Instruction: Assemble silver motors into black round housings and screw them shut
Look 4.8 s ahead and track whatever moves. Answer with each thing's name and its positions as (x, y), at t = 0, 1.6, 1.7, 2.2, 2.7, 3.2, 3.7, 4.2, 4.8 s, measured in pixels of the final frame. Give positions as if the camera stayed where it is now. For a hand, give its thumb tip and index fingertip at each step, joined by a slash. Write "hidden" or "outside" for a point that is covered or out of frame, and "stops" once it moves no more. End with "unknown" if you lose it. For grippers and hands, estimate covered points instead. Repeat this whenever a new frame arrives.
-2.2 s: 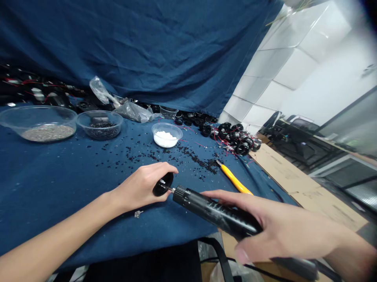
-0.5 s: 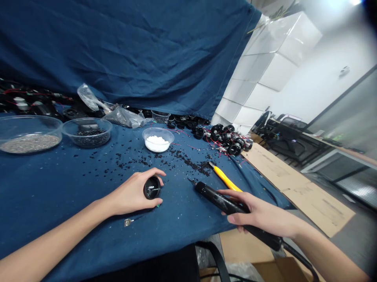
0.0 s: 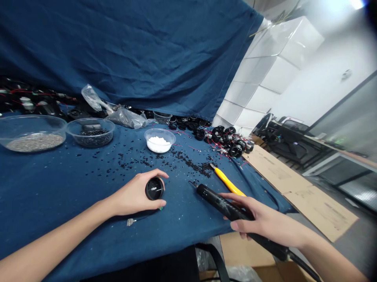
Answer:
black round housing with motor: (155, 189) (157, 198) (157, 200) (158, 201) (160, 201) (161, 200) (162, 200) (162, 203) (162, 205)
black electric screwdriver: (239, 217) (229, 232) (228, 233) (228, 234) (224, 232) (218, 229) (220, 230) (217, 230) (235, 250)
left hand: (165, 202)/(169, 181) (167, 219)/(176, 192) (166, 221)/(176, 194) (167, 226)/(177, 197) (171, 224)/(176, 197) (174, 219)/(175, 197) (175, 220)/(176, 196) (174, 223)/(176, 199) (172, 221)/(180, 187)
right hand: (230, 223)/(220, 196) (246, 270)/(221, 212) (246, 273)/(221, 213) (247, 277)/(220, 215) (240, 272)/(218, 213) (230, 263)/(213, 210) (233, 265)/(216, 210) (230, 265)/(214, 211) outside/(224, 227)

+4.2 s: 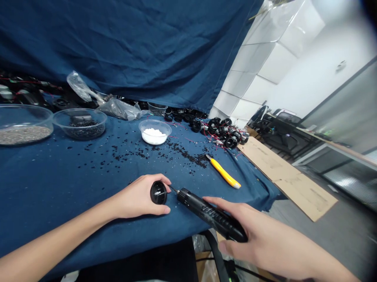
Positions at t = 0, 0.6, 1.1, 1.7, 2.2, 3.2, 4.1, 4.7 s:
black round housing with motor: (158, 193) (158, 195) (159, 198) (159, 198) (157, 199) (155, 198) (154, 198) (152, 201)
black electric screwdriver: (212, 215) (228, 233) (221, 230) (218, 229) (216, 225) (211, 221) (209, 225) (202, 215)
left hand: (171, 211)/(172, 189) (168, 209)/(176, 177) (166, 207)/(177, 180) (163, 204)/(176, 184) (161, 204)/(172, 191) (160, 203)/(172, 189) (159, 206)/(171, 191) (157, 211)/(167, 200)
right hand: (223, 246)/(209, 199) (248, 274)/(218, 213) (245, 267)/(209, 209) (237, 273)/(206, 211) (235, 264)/(201, 205) (239, 255)/(196, 201) (237, 245)/(194, 202) (231, 241)/(192, 208)

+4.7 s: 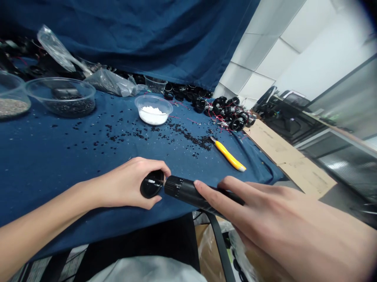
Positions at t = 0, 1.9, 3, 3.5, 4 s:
black round housing with motor: (152, 184) hidden hidden hidden (172, 187)
left hand: (158, 194)/(169, 183) (137, 172)/(157, 158) unknown
right hand: (244, 227)/(199, 193) (211, 187)/(182, 161) (196, 179)/(178, 151) unknown

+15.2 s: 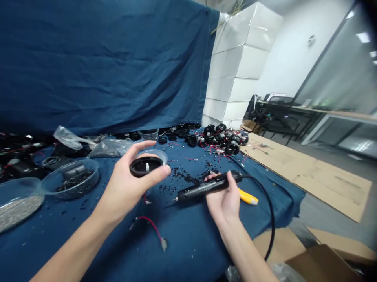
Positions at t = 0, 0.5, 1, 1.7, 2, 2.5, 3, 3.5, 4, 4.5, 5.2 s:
black round housing with motor: (146, 167) (145, 227) hidden hidden hidden hidden hidden outside outside outside outside
black electric screwdriver: (209, 186) (205, 221) stops
yellow utility knife: (245, 196) (245, 196) (229, 186) hidden hidden hidden hidden outside outside outside outside
left hand: (169, 170)/(157, 145) (155, 242)/(159, 208) unknown
right hand: (225, 170)/(220, 175) (226, 221)/(219, 230) (232, 189)/(233, 186) unknown

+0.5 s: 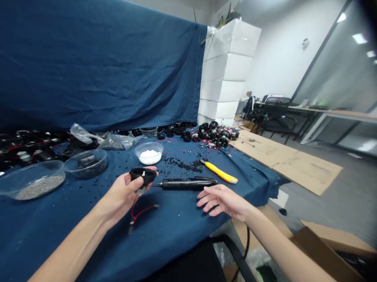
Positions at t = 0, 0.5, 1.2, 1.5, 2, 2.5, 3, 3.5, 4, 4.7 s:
black round housing with motor: (143, 176) (139, 215) (118, 230) (124, 229) (125, 226) (127, 222) (134, 210) (137, 206) (139, 211) (136, 221)
yellow utility knife: (220, 172) (214, 170) (178, 237) (177, 235) (171, 234) (168, 231) (168, 219) (170, 219) (177, 221) (176, 228)
left hand: (147, 179)/(152, 171) (164, 260)/(154, 179) (168, 252)/(134, 180) (170, 246)/(141, 189) (165, 242)/(138, 193) (162, 236)/(136, 189) (160, 220)/(141, 187) (160, 216)/(142, 185) (165, 221)/(144, 189) (165, 232)/(144, 194)
right hand: (204, 189)/(200, 198) (217, 174)/(218, 171) (189, 263)/(192, 226) (186, 258)/(191, 226) (179, 253)/(184, 222) (178, 249)/(182, 222) (172, 231)/(183, 225) (173, 234)/(184, 228) (178, 234)/(188, 230) (177, 247)/(187, 235)

